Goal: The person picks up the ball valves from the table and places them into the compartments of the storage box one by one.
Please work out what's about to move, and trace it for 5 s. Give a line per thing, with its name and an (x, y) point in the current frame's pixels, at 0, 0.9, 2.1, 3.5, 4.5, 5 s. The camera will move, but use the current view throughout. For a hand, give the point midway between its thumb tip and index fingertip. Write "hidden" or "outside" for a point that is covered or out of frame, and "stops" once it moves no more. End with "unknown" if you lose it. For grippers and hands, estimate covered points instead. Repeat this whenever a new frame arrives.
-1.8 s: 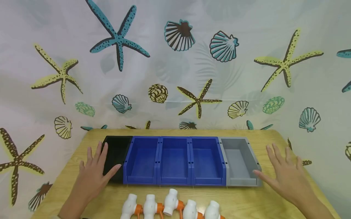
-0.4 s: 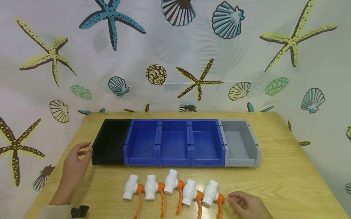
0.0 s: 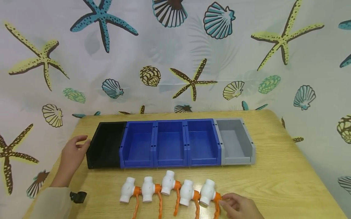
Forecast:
white ball valve with orange handle: (210, 194) (210, 194) (210, 194) (227, 178) (252, 142) (246, 135)
right hand: (219, 195) (216, 195) (214, 194) (233, 180) (257, 145) (252, 138)

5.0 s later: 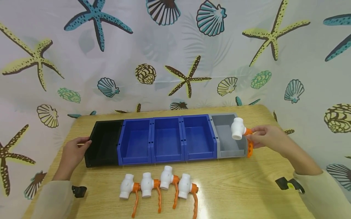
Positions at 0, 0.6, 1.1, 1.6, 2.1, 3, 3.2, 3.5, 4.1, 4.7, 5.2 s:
white ball valve with orange handle: (240, 130) (234, 124) (232, 124) (227, 125) (224, 127) (223, 129) stops
right hand: (245, 133) (239, 127) (237, 126) (233, 126) (231, 128) (229, 133) (227, 133) stops

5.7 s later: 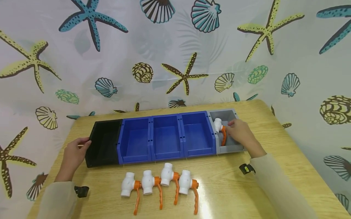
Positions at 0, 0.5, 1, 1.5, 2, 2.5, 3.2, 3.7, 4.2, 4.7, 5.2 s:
right hand: (226, 126) (230, 130) (232, 146) (228, 160) (221, 168) (209, 176) (197, 193) (194, 194) (193, 192) (195, 190) (197, 188)

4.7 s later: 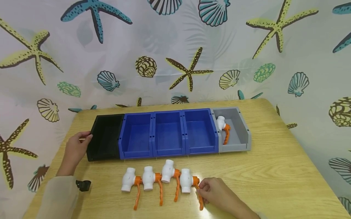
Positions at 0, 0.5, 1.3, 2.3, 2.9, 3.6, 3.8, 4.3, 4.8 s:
white ball valve with orange handle: (188, 181) (189, 180) (202, 160) (200, 127) (195, 123) (193, 126) (193, 127) stops
right hand: (197, 188) (199, 186) (211, 167) (209, 134) (204, 130) (201, 132) stops

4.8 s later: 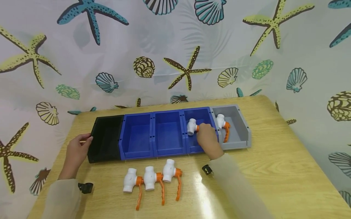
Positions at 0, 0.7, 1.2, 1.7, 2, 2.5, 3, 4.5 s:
right hand: (200, 131) (199, 133) (193, 140) (189, 163) (188, 181) (180, 190) (178, 191) (185, 175)

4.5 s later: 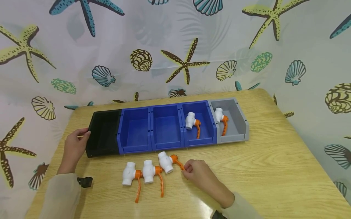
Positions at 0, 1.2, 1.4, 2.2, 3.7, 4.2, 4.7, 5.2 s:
white ball valve with orange handle: (168, 163) (171, 144) (174, 132) (174, 122) (163, 125) stops
right hand: (184, 169) (186, 156) (188, 146) (185, 134) (173, 134) (168, 131) (170, 135) (168, 137)

